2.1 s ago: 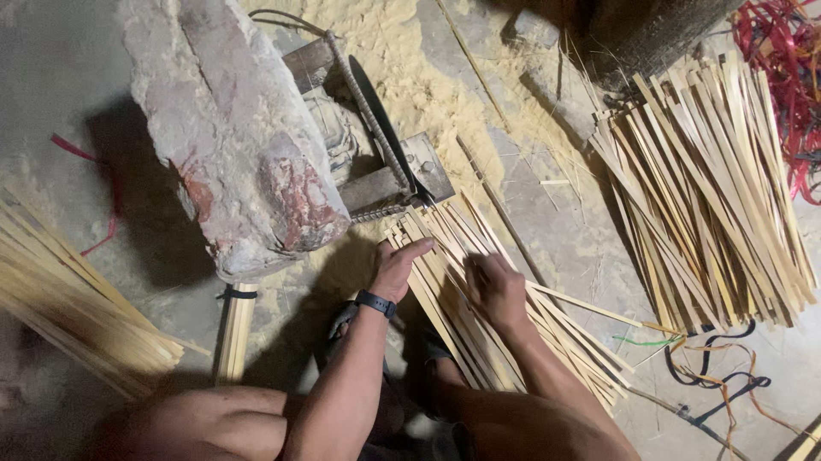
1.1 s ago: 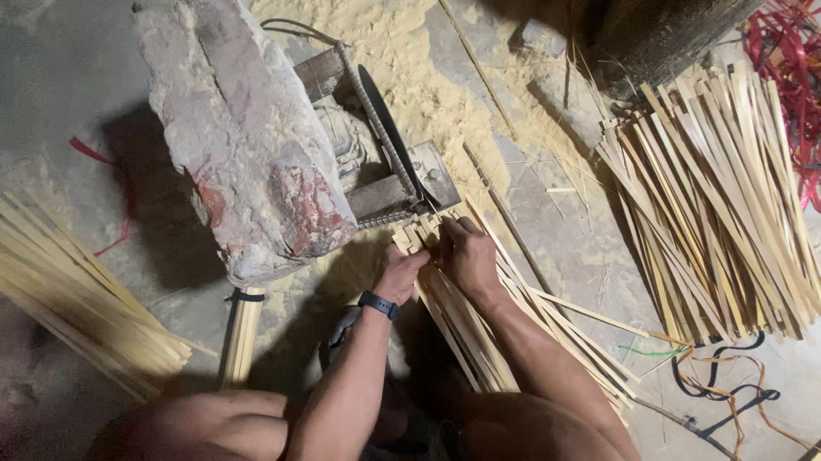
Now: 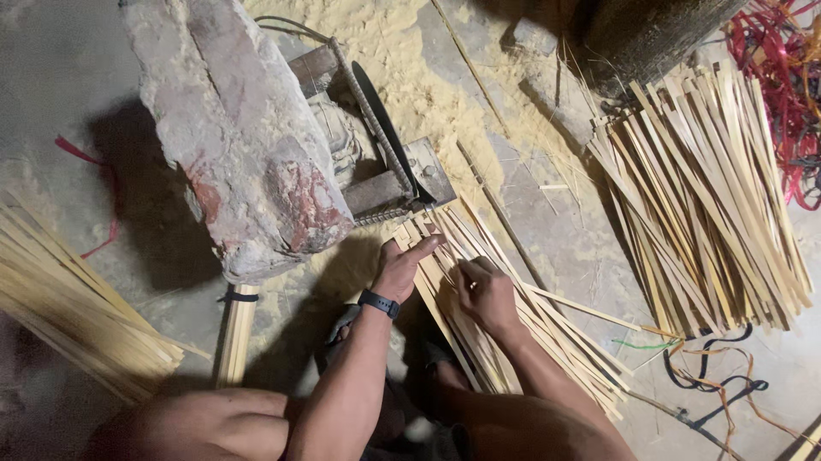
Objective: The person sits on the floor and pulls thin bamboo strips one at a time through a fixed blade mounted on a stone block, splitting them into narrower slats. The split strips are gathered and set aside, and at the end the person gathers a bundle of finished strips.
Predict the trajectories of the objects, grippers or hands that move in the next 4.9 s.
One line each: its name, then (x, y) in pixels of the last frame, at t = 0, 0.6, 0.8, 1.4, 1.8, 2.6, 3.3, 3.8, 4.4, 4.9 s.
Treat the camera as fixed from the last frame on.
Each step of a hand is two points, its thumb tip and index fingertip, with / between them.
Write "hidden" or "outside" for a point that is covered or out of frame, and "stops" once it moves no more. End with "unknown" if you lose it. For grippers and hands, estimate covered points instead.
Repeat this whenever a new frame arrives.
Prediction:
left hand: (433, 242)/(420, 235) (434, 243)/(425, 237) (433, 247)/(434, 233) (434, 243)/(420, 232) (429, 244)/(403, 237) (427, 237)/(420, 230) (427, 241)/(409, 233) (430, 245)/(426, 231) (435, 240)/(440, 228) (432, 246)/(429, 237)
right hand: (459, 272)/(456, 255) (467, 274)/(467, 257) (462, 251)/(456, 246) (462, 273)/(462, 261) (448, 244)/(448, 229) (442, 233)/(441, 220) (449, 234)/(444, 233) (462, 261)/(453, 246) (459, 273)/(454, 270) (463, 261)/(464, 242)

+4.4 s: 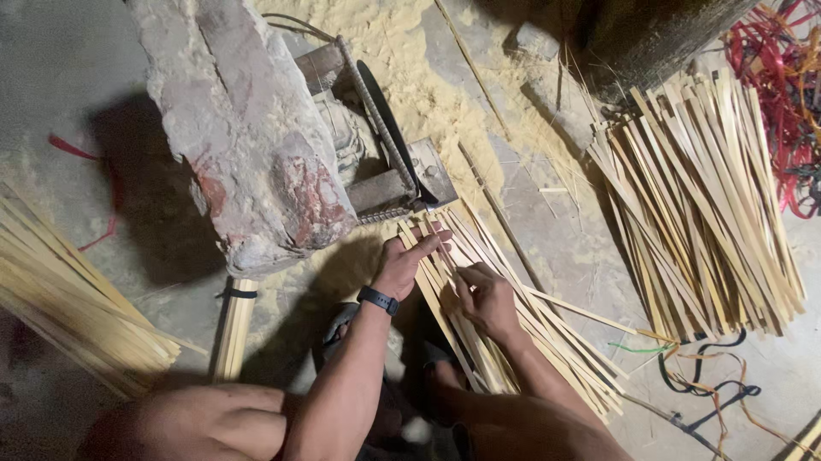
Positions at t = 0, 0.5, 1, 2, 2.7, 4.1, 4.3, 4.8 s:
left hand: (435, 240)/(440, 228) (431, 247)/(428, 238) (424, 250)/(425, 239) (438, 253)/(435, 242) (439, 248)/(439, 245) (426, 248)/(430, 243) (436, 246)/(439, 245) (427, 249)/(433, 247)
right hand: (458, 274)/(453, 271) (463, 261)/(464, 243) (443, 230)/(439, 222) (462, 282)/(459, 271) (466, 278)/(466, 259) (441, 231)/(441, 221) (467, 277)/(469, 259) (446, 242)/(446, 240)

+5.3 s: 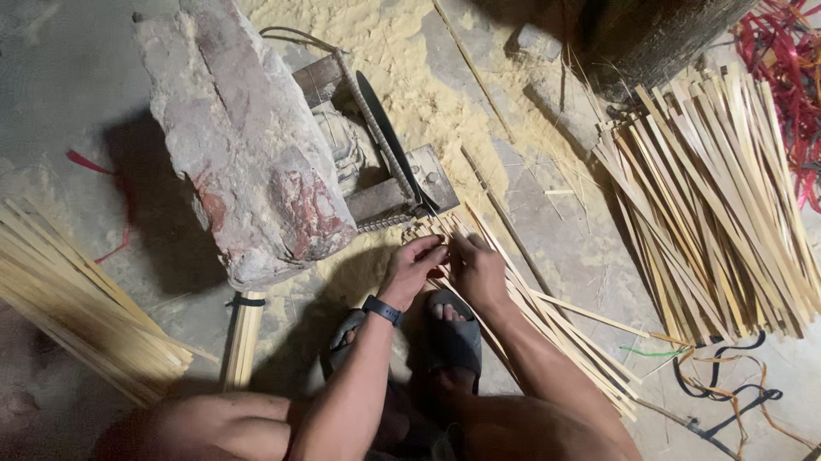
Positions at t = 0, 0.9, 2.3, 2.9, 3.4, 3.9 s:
bundle of thin bamboo strips: (523, 312) (504, 325) (605, 259) (589, 171) (157, 130) (34, 291)
left hand: (440, 252)/(443, 243) (459, 297)/(461, 296) (675, 330)/(661, 237) (602, 265)/(570, 222) (209, 260)/(190, 252) (141, 339)/(126, 332)
right hand: (455, 252)/(451, 242) (506, 336)/(518, 324) (539, 278)/(560, 253) (518, 250)/(527, 226) (158, 259)/(153, 193) (540, 289)/(539, 268)

